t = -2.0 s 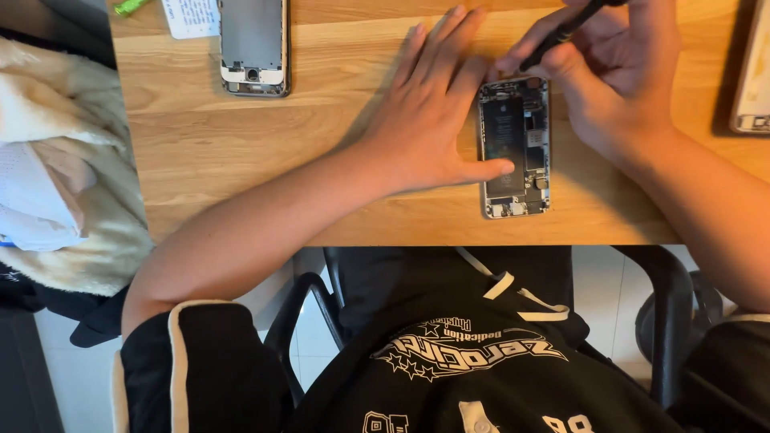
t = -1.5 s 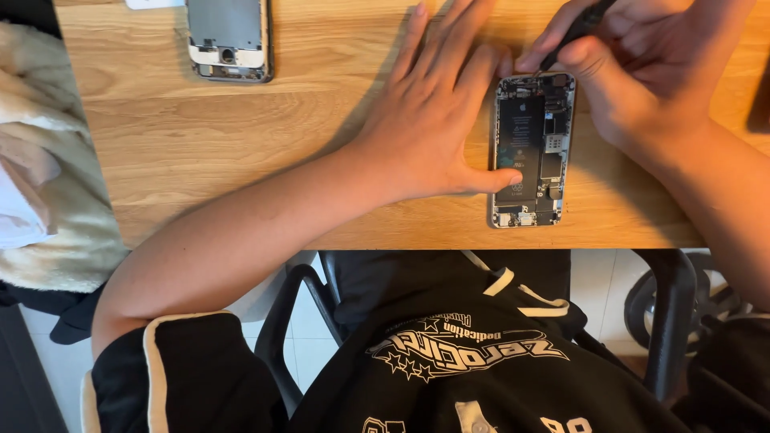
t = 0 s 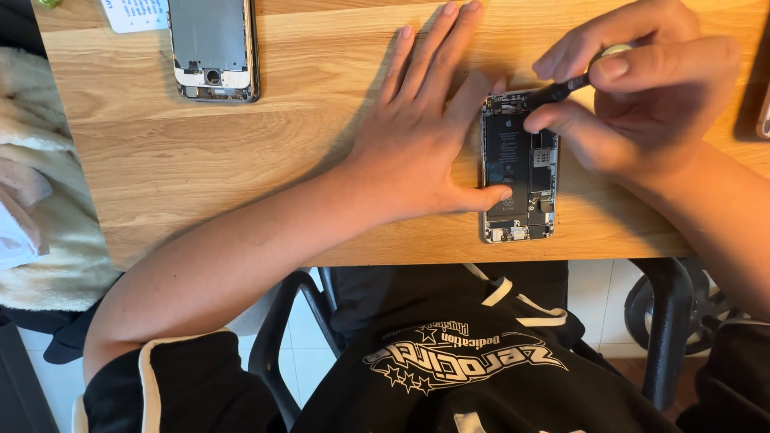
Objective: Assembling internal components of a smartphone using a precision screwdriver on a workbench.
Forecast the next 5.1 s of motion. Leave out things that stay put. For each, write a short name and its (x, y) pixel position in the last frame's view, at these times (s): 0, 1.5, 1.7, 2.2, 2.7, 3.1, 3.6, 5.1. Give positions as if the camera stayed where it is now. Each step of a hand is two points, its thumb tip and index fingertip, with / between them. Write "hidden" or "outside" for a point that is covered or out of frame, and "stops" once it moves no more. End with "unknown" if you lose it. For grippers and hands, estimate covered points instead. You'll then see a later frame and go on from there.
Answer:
black precision screwdriver: (565, 87) (558, 82) (554, 78) (571, 66) (576, 49) (560, 57) (542, 66) (534, 87)
left hand: (507, 198)/(494, 88) (508, 198)/(492, 83) (506, 197)/(489, 87) (514, 137)/(496, 116) (509, 149)/(502, 148) (512, 186)/(476, 75) (513, 183)/(480, 85) (511, 188)/(482, 84)
right hand: (537, 119)/(611, 72) (528, 124)/(600, 62) (542, 103)/(600, 53) (552, 92)/(599, 30) (564, 56)/(567, 59) (543, 88)/(610, 32) (520, 97)/(589, 37) (535, 102)/(574, 64)

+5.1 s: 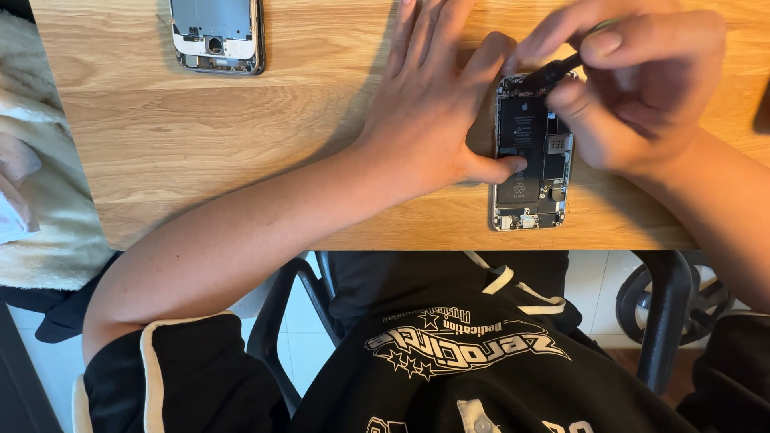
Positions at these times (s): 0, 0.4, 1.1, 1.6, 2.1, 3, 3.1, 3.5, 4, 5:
black precision screwdriver: (563, 66) (566, 64) (588, 39) (596, 47) (596, 39) (572, 48) (574, 48) (574, 63) (575, 59) (587, 40)
left hand: (525, 174)/(502, 63) (524, 174)/(502, 67) (529, 159)/(511, 61) (519, 113)/(508, 109) (526, 125)/(516, 123) (520, 182)/(495, 53) (521, 182)/(495, 55) (519, 179)/(497, 61) (519, 180)/(496, 63) (529, 164)/(500, 57)
right hand: (561, 83)/(611, 41) (542, 89)/(619, 35) (571, 62)/(622, 47) (592, 54)/(590, 47) (593, 43)/(586, 35) (551, 72)/(616, 25) (544, 72)/(601, 35) (560, 70)/(627, 36) (554, 80)/(632, 34) (582, 36)/(589, 37)

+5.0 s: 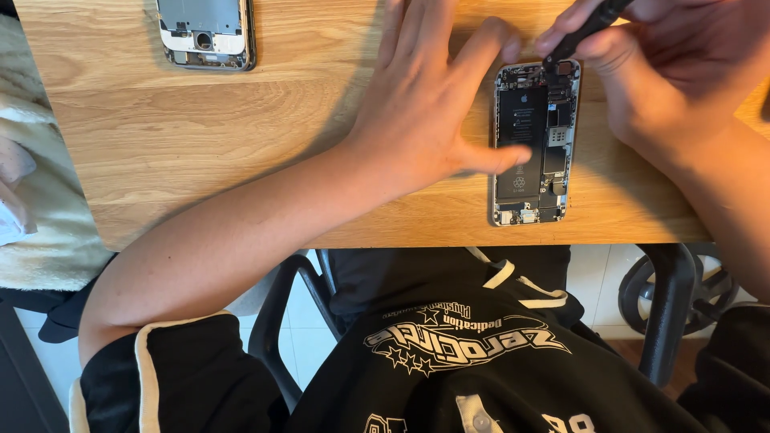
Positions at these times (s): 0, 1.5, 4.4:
black precision screwdriver: (587, 29) (575, 21) (627, 34)
left hand: (528, 158)/(497, 48) (522, 162)/(492, 50) (523, 158)/(535, 62)
right hand: (582, 24)/(590, 25) (565, 14)/(582, 8) (641, 16)/(617, 45)

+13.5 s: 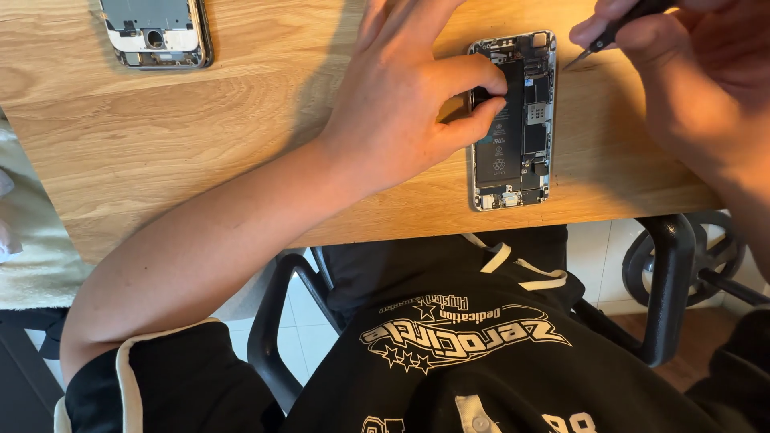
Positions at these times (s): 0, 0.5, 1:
left hand: (499, 93)/(494, 90) (506, 174)/(514, 24) (506, 172)/(502, 26)

